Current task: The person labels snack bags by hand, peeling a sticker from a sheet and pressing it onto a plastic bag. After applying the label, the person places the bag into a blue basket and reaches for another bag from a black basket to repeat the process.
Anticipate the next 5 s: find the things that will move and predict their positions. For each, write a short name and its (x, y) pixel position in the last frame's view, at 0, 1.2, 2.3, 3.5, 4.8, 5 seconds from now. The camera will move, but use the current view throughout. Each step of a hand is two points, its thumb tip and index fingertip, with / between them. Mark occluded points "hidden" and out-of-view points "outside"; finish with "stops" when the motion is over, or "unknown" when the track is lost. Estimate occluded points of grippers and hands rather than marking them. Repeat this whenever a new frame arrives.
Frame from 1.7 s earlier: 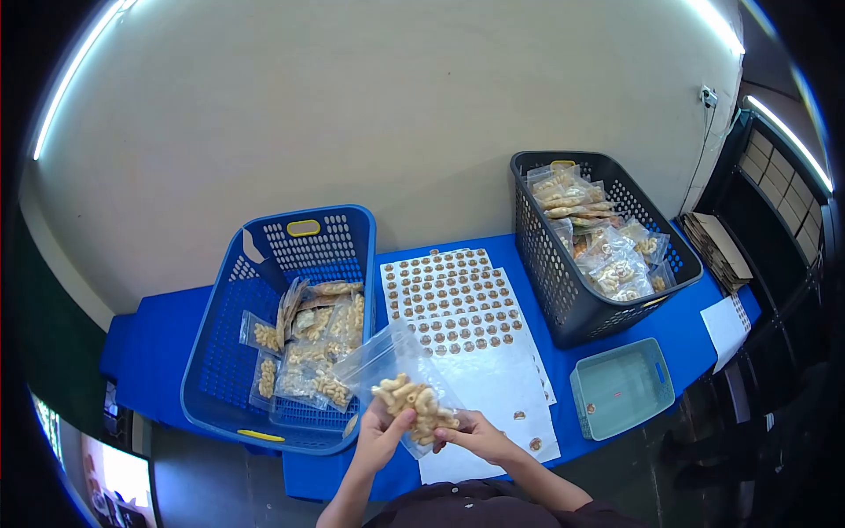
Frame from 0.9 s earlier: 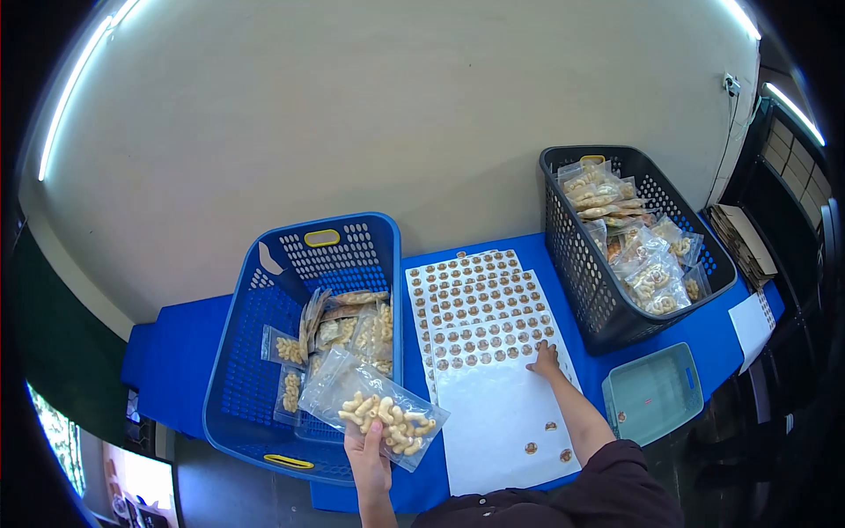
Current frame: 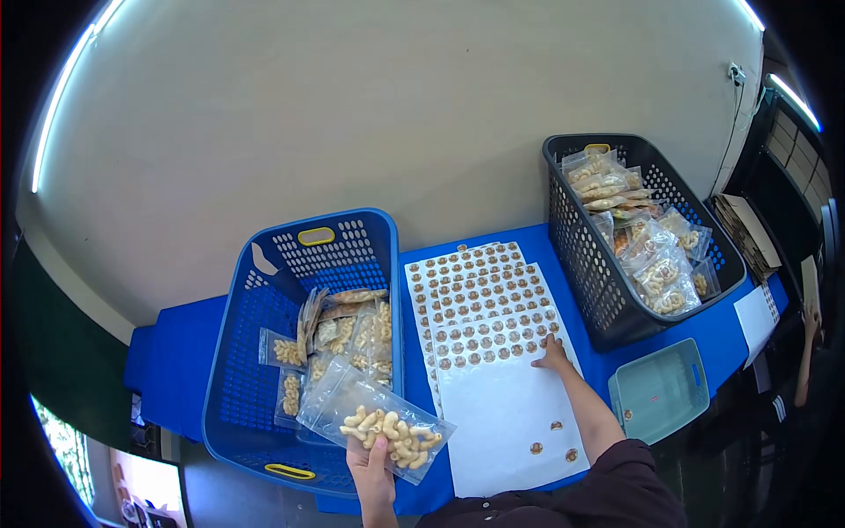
clear bag of pale curved snacks: (378, 420) (379, 418) (366, 427) (364, 426) (584, 415) (583, 417)
round brown sticker: (544, 343) (544, 343) (545, 352) (576, 393) (585, 421) (584, 421)
left hand: (381, 437)/(361, 410) (383, 433)/(362, 408) (371, 438)/(350, 417) (371, 438)/(347, 420) (579, 430)/(571, 410) (577, 429)/(569, 409)
right hand: (530, 367)/(547, 340) (533, 367)/(547, 336) (536, 373)/(545, 355) (584, 387)/(577, 389) (605, 423)/(619, 394) (602, 422)/(620, 397)

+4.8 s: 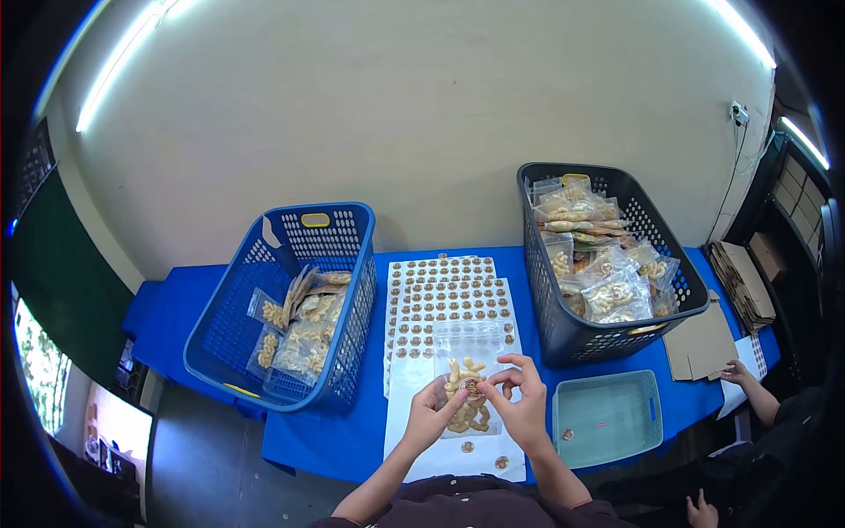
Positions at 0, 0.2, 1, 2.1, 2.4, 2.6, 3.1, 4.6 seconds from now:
clear bag of pale curved snacks: (467, 378) (467, 379) (462, 380) (456, 373) (467, 381) (474, 382) (485, 391) (486, 376)
round brown sticker: (471, 387) (470, 387) (463, 389) (458, 386) (468, 389) (476, 392) (489, 404) hidden
left hand: (463, 393)/(464, 377) (460, 390)/(462, 375) (447, 388)/(452, 378) (449, 388)/(451, 377) (457, 393)/(460, 379) (464, 396)/(466, 382) (488, 414)/(485, 391) (482, 384)/(486, 378)
right hand: (482, 388)/(500, 364) (480, 387)/(500, 366) (476, 387)/(498, 370) (471, 382)/(497, 357) (478, 387)/(479, 384) (486, 388)/(486, 387) (507, 386)/(498, 396) (491, 379)/(492, 375)

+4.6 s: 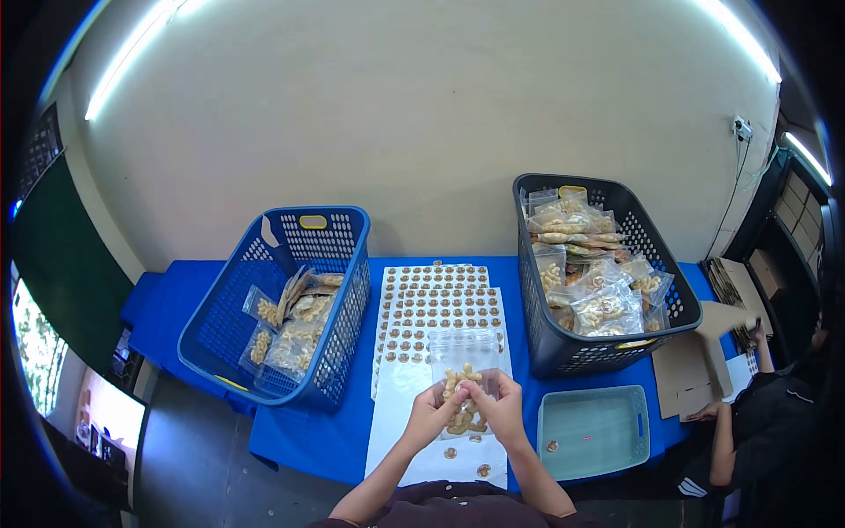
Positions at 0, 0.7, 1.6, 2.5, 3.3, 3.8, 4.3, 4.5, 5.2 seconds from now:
clear bag of pale curved snacks: (465, 383) (459, 378) (452, 401) (395, 366) (456, 384) (426, 375) (384, 346) (417, 380) (462, 385)
round brown sticker: hidden hidden (448, 411) hidden hidden hidden hidden hidden (466, 387)
left hand: (460, 391)/(465, 385) (449, 378)/(453, 379) (464, 382)/(462, 378) (367, 326)/(373, 339) (455, 371)/(457, 364) (431, 342)/(430, 349) (370, 309)/(381, 323) (408, 329)/(417, 347) (409, 351)/(441, 348)
right hand: (469, 385)/(471, 382) (458, 389)/(463, 376) (469, 388)/(479, 382) (445, 396)/(449, 394) (468, 367)/(475, 359) (449, 374)/(453, 373) (462, 406)/(466, 419) (483, 398)/(471, 408) (495, 406)/(489, 407)

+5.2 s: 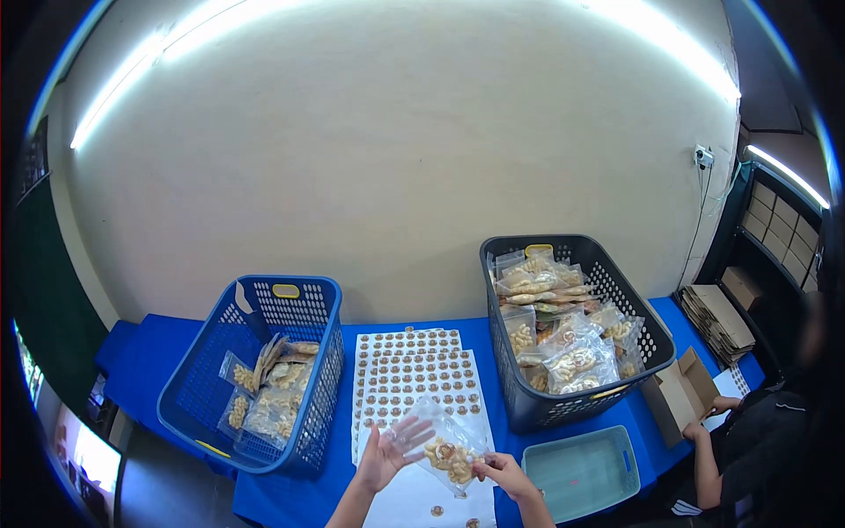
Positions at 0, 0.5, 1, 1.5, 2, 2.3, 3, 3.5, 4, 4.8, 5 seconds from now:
clear bag of pale curved snacks: (442, 446) (429, 464) (412, 438) (422, 448) (571, 349) (571, 349) (571, 349) (571, 349) (571, 349) hidden hidden
round brown sticker: (445, 451) (434, 470) (412, 437) (418, 448) hidden hidden hidden hidden hidden hidden hidden
clear bag of pale snack pieces: hidden hidden hidden hidden hidden hidden hidden (298, 399) (399, 386) (423, 470) (385, 442)
left hand: (386, 424)/(418, 418) (394, 444)/(401, 436) (368, 430)/(365, 413) (363, 439)/(364, 422) (336, 442)/(341, 433) (269, 383)/(276, 376) (300, 434)/(302, 431) (283, 389)/(284, 390) (361, 399)/(365, 398) (421, 475)/(423, 469) (394, 453)/(397, 448)
right hand: (475, 467)/(469, 467) (469, 476)/(464, 480) (479, 451)/(473, 449) (459, 454)/(453, 445) (498, 416)/(492, 417) (499, 421)/(494, 428) (475, 444)/(471, 442) (468, 453)/(463, 451) (418, 485)/(413, 473) (432, 475)/(426, 474) (433, 444)/(434, 441)

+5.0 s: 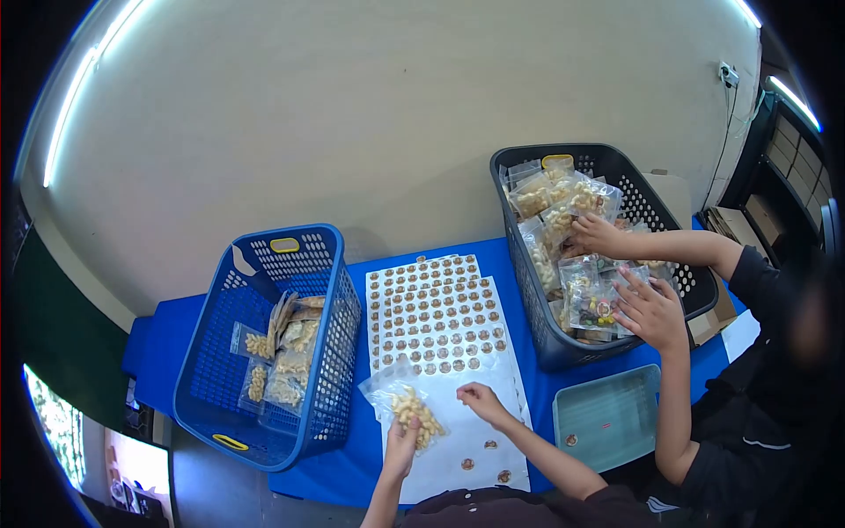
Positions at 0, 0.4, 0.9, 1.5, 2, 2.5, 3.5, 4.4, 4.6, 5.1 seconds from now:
clear bag of pale snack pieces: (404, 405) (394, 404) (405, 410) (384, 420) (429, 406) (446, 415) (457, 422) (439, 429) (437, 440) (451, 460)
round brown sticker: (473, 364) (473, 364) (473, 364) (468, 377) (466, 411) (446, 426) (456, 437) (439, 439) (437, 449) hidden
left hand: (416, 419)/(419, 409) (401, 412)/(409, 407) (418, 420)/(420, 412) (393, 429)/(395, 419) (424, 415)/(434, 410) (433, 418)/(450, 417) (456, 440)/(458, 424) (436, 440)/(445, 427) (433, 448)/(443, 436) (441, 467)/(454, 460)
right hand: (458, 396)/(459, 391) (471, 374)/(475, 358) (477, 383)/(474, 375) (471, 374)/(471, 375) (472, 408)/(474, 409) (453, 425)/(461, 424) (455, 420)/(466, 403) (442, 439)/(444, 415) (444, 450)/(441, 424) (451, 483)/(452, 449)

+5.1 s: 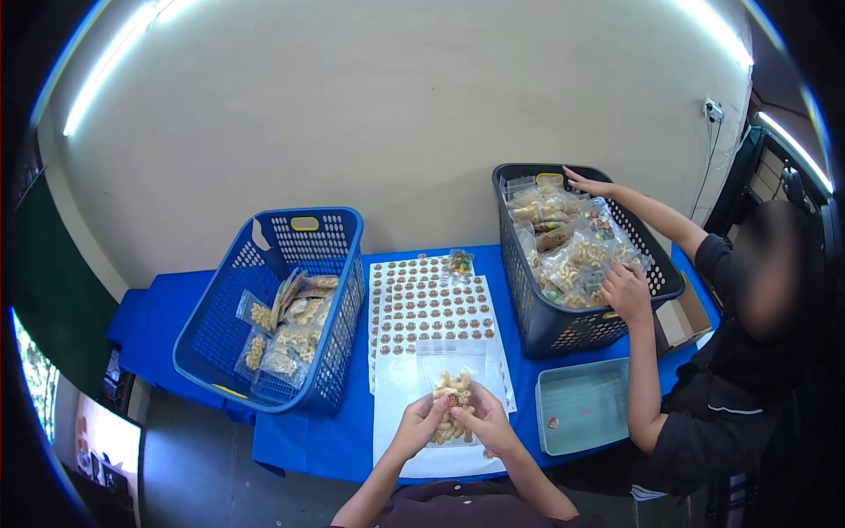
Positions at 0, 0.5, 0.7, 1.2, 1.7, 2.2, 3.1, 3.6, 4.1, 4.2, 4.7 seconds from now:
clear bag of pale snack pieces: (453, 393) (458, 406) (453, 401) (435, 390) (444, 388) (450, 377) (454, 358) (427, 365) (436, 362) (441, 365) (446, 339)
left hand: (444, 399)/(454, 399) (454, 416)/(458, 408) (452, 414)/(455, 403) (430, 395)/(437, 392) (436, 394)/(446, 391) (441, 379)/(446, 374) (438, 349)/(440, 352) (420, 347)/(418, 354) (414, 341)/(414, 350) (422, 343)/(421, 349) (458, 366)/(456, 352)
right hand: (454, 411)/(454, 384) (461, 408)/(460, 394) (458, 399)/(456, 389) (441, 390)/(439, 380) (446, 391)/(446, 376) (450, 386)/(454, 366) (468, 366)/(477, 343) (448, 367)/(453, 369) (454, 379)/(454, 384) (464, 378)/(460, 385) (460, 367)/(458, 360)

